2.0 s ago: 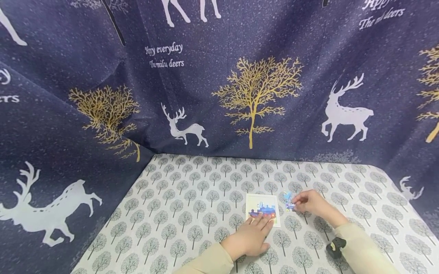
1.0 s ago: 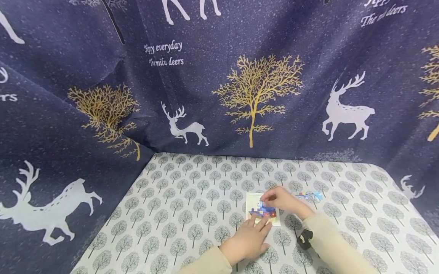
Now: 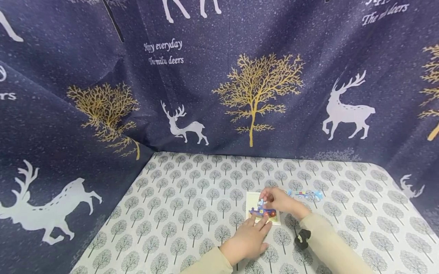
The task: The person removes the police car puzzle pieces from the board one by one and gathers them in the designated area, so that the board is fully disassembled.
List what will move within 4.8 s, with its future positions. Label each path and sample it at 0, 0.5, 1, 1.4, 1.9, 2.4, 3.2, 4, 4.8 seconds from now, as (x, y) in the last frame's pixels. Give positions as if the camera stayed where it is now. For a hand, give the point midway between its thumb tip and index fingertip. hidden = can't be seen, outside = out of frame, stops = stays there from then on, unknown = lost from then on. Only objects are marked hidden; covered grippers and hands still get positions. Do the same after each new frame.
blue and white center puzzle piece: (262, 206) (263, 202) (285, 192) (303, 199) (305, 204) (305, 204) (304, 205) hidden hidden
right hand: (261, 205) (264, 201) (284, 189) (304, 197) (309, 205) (307, 204) (308, 205) (284, 198) (273, 208)

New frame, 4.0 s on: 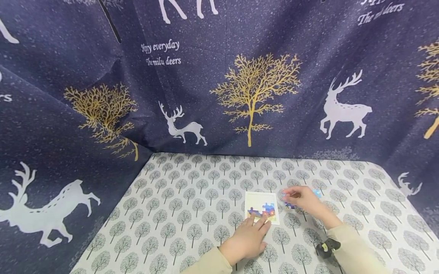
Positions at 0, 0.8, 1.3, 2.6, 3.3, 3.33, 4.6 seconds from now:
light blue edge puzzle piece: (270, 208) (269, 207) (269, 206) (296, 195) (318, 203) stops
right hand: (283, 198) (271, 208) (270, 207) (298, 193) (321, 203) (321, 204) (312, 195)

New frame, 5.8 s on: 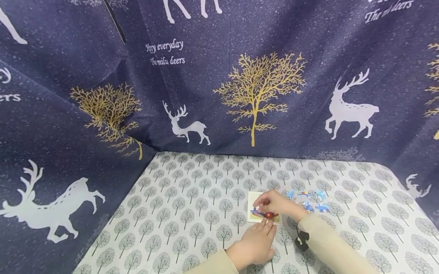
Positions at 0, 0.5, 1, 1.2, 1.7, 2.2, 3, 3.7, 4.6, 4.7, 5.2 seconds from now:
dark blue and yellow corner puzzle piece: (255, 214) (256, 214) (256, 213) (256, 212) (256, 207) (277, 198) (299, 215) (297, 219) stops
right hand: (256, 210) (256, 211) (256, 210) (256, 210) (258, 204) (277, 193) (298, 213) (298, 220) (288, 208) (284, 207) (266, 209)

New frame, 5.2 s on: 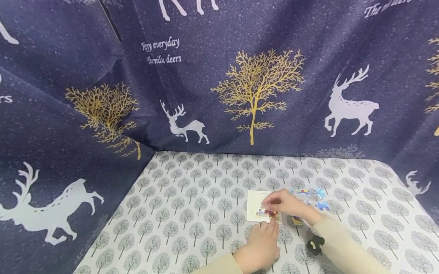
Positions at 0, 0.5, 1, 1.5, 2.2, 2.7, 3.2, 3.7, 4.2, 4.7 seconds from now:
purple, red and yellow edge puzzle piece: (263, 214) (263, 213) (263, 213) (267, 207) (303, 208) (313, 219) stops
left hand: (280, 239) (280, 239) (280, 239) (280, 239) (281, 240) (281, 238) (280, 239) (280, 240) (266, 220) (251, 205)
right hand: (265, 208) (261, 213) (261, 212) (266, 204) (303, 205) (316, 216) (315, 218) (315, 219) (302, 208) (284, 206)

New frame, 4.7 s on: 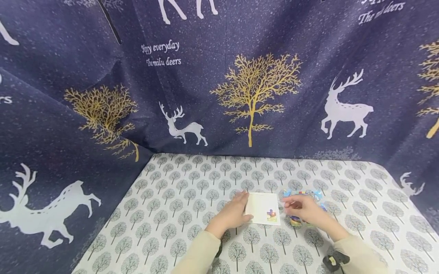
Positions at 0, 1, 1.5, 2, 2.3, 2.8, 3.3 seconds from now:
purple, orange and yellow corner puzzle piece: (272, 216) (272, 215) (272, 213) (281, 208) (296, 208) (324, 213) (327, 222)
right hand: (283, 207) (271, 217) (272, 215) (280, 204) (295, 203) (325, 209) (327, 218)

